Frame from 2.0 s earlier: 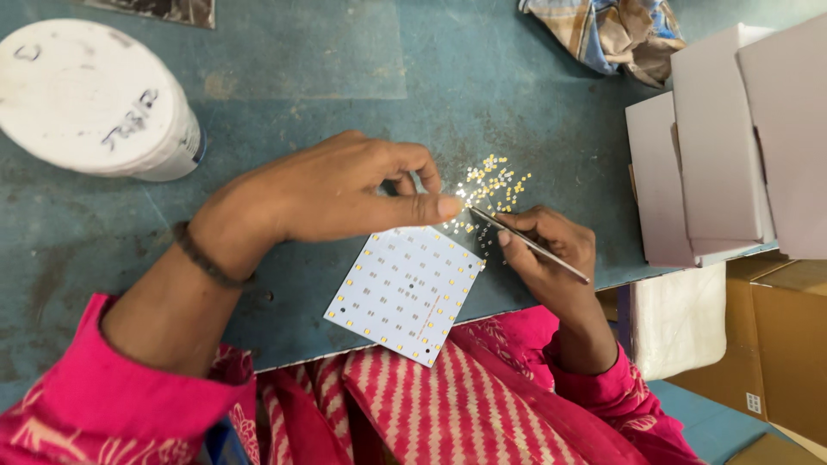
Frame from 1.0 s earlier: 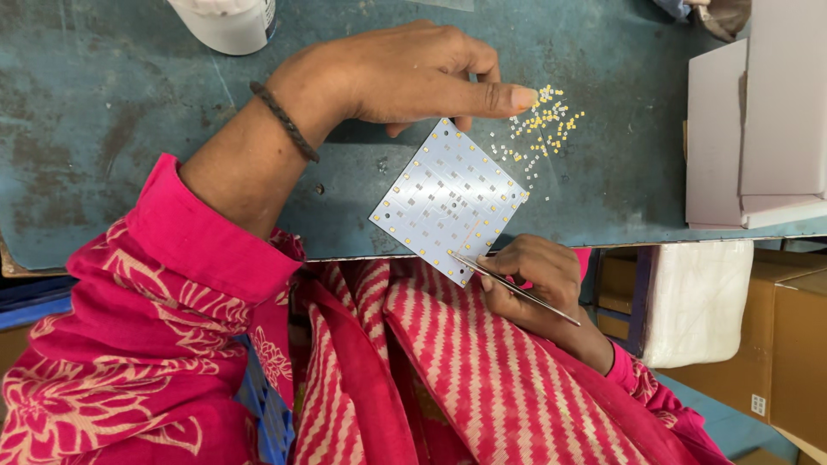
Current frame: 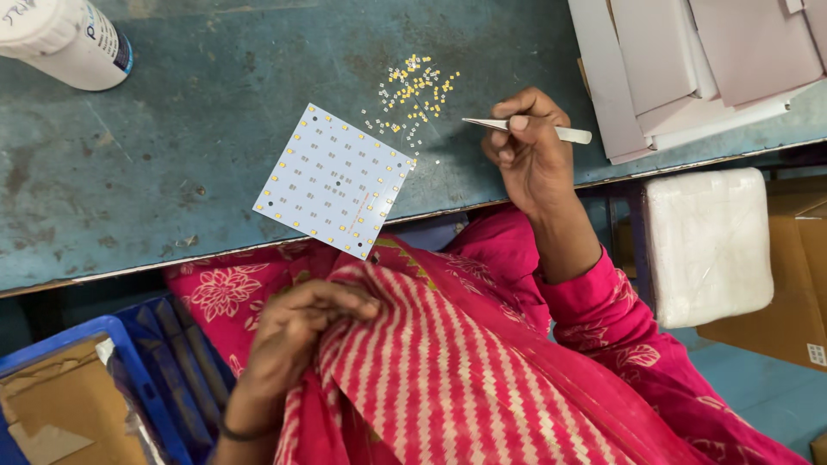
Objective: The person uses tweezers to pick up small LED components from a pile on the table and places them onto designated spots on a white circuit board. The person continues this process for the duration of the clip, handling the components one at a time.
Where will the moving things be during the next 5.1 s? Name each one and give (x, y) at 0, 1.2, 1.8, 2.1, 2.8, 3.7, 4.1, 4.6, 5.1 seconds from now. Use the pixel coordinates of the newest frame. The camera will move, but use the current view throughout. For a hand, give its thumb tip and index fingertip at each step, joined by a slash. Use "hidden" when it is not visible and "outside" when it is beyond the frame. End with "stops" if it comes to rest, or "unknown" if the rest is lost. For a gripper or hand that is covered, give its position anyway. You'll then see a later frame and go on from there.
metal tweezers: (527, 129) (574, 62) (555, 105) (528, 57) (492, 91) (467, 53) (517, 103) (519, 212) (511, 210)
white square circuit board: (333, 181) (336, 183) (315, 194) (338, 184) (306, 185) stops
pile of small yellow LED components: (413, 93) (413, 93) (413, 93) (413, 93) (432, 87) (420, 84) (431, 125) stops
left hand: (307, 317)/(355, 301) (337, 250)/(353, 235) (332, 264)/(346, 252) (350, 260)/(370, 255) outside (297, 20)/(299, 33) (306, 35)/(309, 49) (313, 32)/(331, 58) (313, 43)/(339, 72)
right hand: (516, 120)/(508, 115) (603, 63)/(590, 40) (552, 86)/(529, 76) (529, 38)/(502, 23) (465, 68)/(443, 62) (445, 43)/(423, 45) (526, 85)/(490, 84) (492, 214)/(496, 199) (485, 197)/(496, 191)

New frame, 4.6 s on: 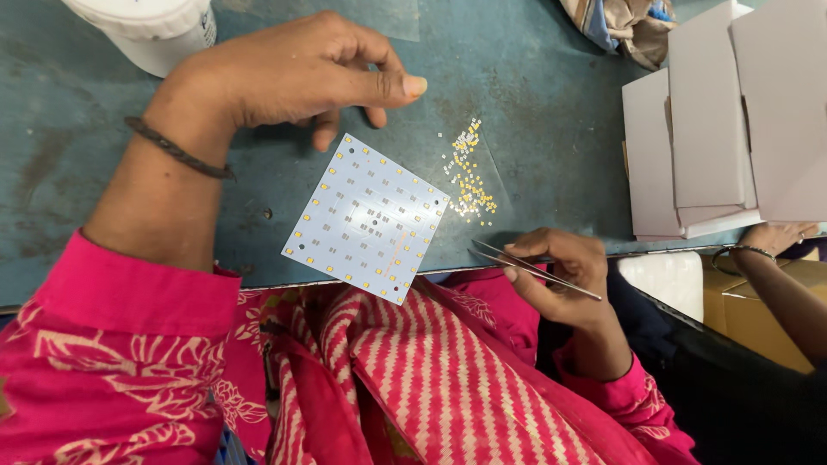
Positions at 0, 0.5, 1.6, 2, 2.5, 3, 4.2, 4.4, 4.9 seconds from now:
metal tweezers: (538, 271) (527, 268) (516, 274) (444, 293) (525, 265) (540, 268) (417, 306) (433, 302) (503, 250)
left hand: (421, 92)/(402, 106) (427, 105)/(409, 122) (410, 102)/(388, 115) (400, 94)/(374, 111) (399, 97)/(387, 121) (401, 91)/(396, 110) (384, 97)/(360, 119) (385, 99)/(362, 120) (390, 100)/(388, 121)
right hand: (512, 270)/(517, 257) (504, 252)/(514, 248) (484, 259)/(495, 255) (408, 281)/(424, 271) (496, 250)/(507, 247) (514, 254)/(526, 250) (385, 295)/(396, 285) (406, 285)/(416, 278) (478, 238)/(489, 232)

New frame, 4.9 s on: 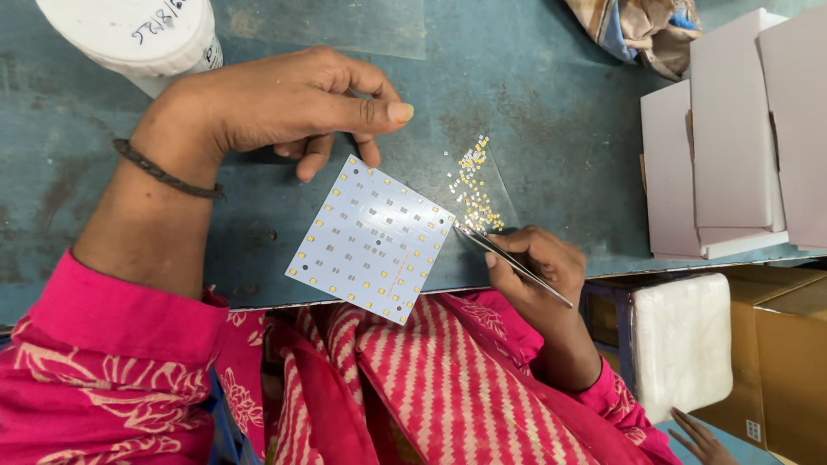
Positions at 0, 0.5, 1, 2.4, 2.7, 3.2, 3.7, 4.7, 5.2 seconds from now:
metal tweezers: (516, 265) (513, 265) (457, 285) (525, 237) (525, 236) (522, 232) (469, 272) (537, 231) (523, 226)
left hand: (398, 115)/(399, 132) (400, 115)/(401, 132) (393, 116)/(379, 136) (411, 113)/(407, 129) (414, 114)/(408, 128) (410, 114)/(403, 130) (398, 114)/(385, 136) (419, 116)/(411, 131) (425, 115)/(414, 129)
right hand: (489, 251)/(501, 245) (487, 252)/(497, 244) (429, 277)/(437, 266) (497, 221)/(506, 212) (497, 218)/(504, 209) (499, 219)/(504, 208) (439, 263)/(449, 256) (507, 216)/(510, 208) (497, 217)/(503, 206)

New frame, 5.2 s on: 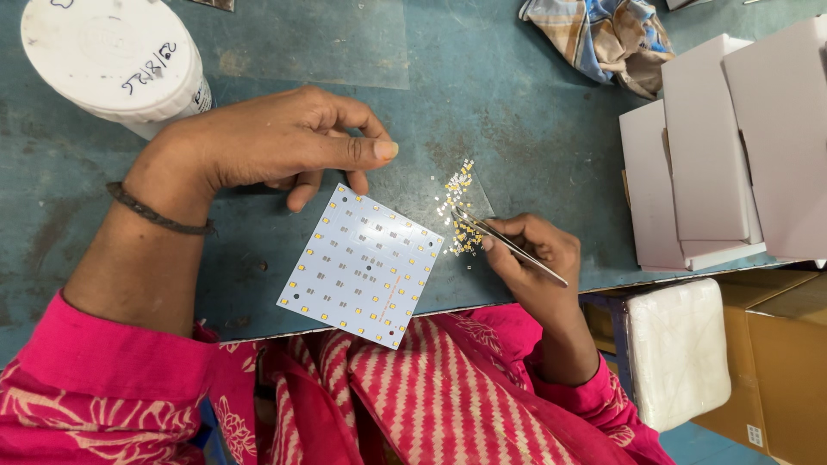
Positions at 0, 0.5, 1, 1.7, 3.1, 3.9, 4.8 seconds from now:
metal tweezers: (512, 247) (519, 254) (473, 281) (529, 242) (501, 253) (531, 238) (521, 237)
left hand: (405, 152)/(399, 161) (400, 150)/(398, 163) (390, 156)/(381, 166) (398, 156)/(393, 166) stops
right hand: (486, 239)/(491, 228) (488, 240)/(493, 229) (448, 275)/(451, 263) (498, 232)/(500, 222) (469, 247)/(472, 235) (502, 227)/(505, 219) (497, 228)/(498, 217)

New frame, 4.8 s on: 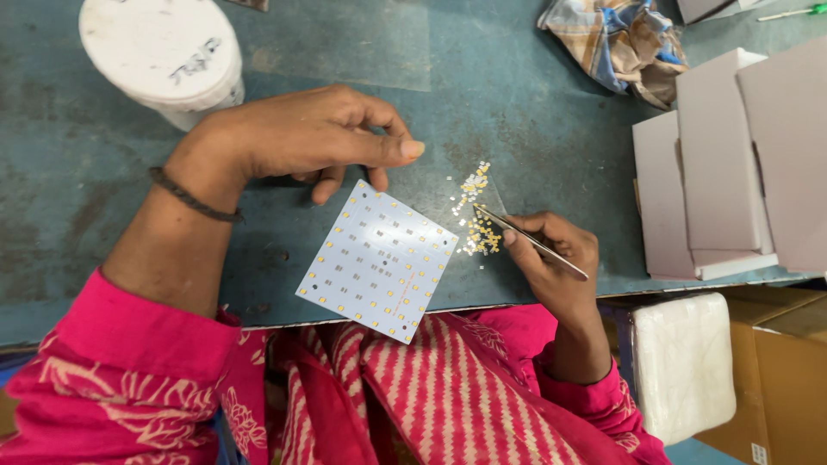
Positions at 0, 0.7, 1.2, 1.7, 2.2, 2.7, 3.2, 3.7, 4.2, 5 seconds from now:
metal tweezers: (531, 242) (475, 258) (551, 241) (539, 242) (539, 241) (470, 290) (472, 292) (546, 256) (539, 248) (461, 311)
left hand: (420, 154)/(408, 165) (409, 154)/(396, 166) (424, 158)/(413, 169) (416, 160)/(416, 169) (418, 163)/(410, 172) (415, 165)/(395, 177) (414, 165)/(398, 178) (431, 161)/(419, 172) (427, 159)/(418, 171) (417, 157)/(398, 172)
right hand: (508, 232)/(509, 221) (451, 255)/(454, 243) (527, 230)/(529, 224) (513, 235)/(519, 223) (518, 231)/(521, 222) (442, 286)/(448, 277) (449, 286)/(453, 276) (517, 243)/(520, 234) (515, 236)/(519, 228) (430, 300)/(437, 289)

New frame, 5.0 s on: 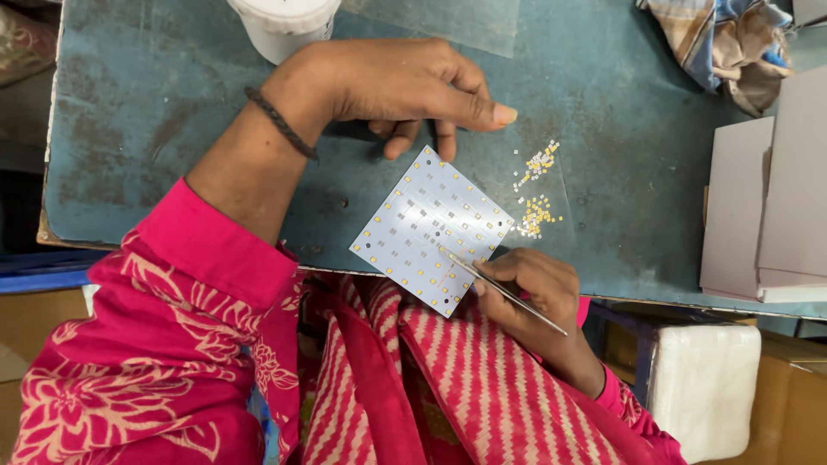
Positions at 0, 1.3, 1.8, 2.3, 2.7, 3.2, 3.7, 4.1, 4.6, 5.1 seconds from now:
metal tweezers: (505, 293) (587, 233) (614, 227) (608, 239) (598, 319) (644, 49) (589, 39) (685, 134) (573, 255) (626, 146)
white square circuit board: (433, 231) (433, 231) (426, 213) (350, 173) (357, 209) (387, 200) (416, 166) (416, 167) (416, 183) (412, 181)
pile of small yellow LED components: (536, 192) (536, 192) (536, 192) (536, 192) (536, 192) (536, 192) (587, 110) (582, 152) stops
left hand: (505, 122)/(472, 140) (442, 341)/(454, 320) (420, 313)/(420, 262) (294, 222)/(328, 196) (251, 169)/(294, 168) (382, 120)/(387, 147) (459, 86)/(457, 121) (469, 95)/(463, 121) (496, 89)/(463, 125) (495, 90)/(460, 131)
right hand: (476, 277)/(485, 267) (588, 231)/(567, 227) (617, 223)/(595, 229) (608, 232)/(590, 226) (589, 326)/(568, 312) (639, 33)/(617, 55) (568, 17)/(543, 25) (705, 111)/(668, 107) (568, 254)/(543, 245) (626, 127)/(598, 127)

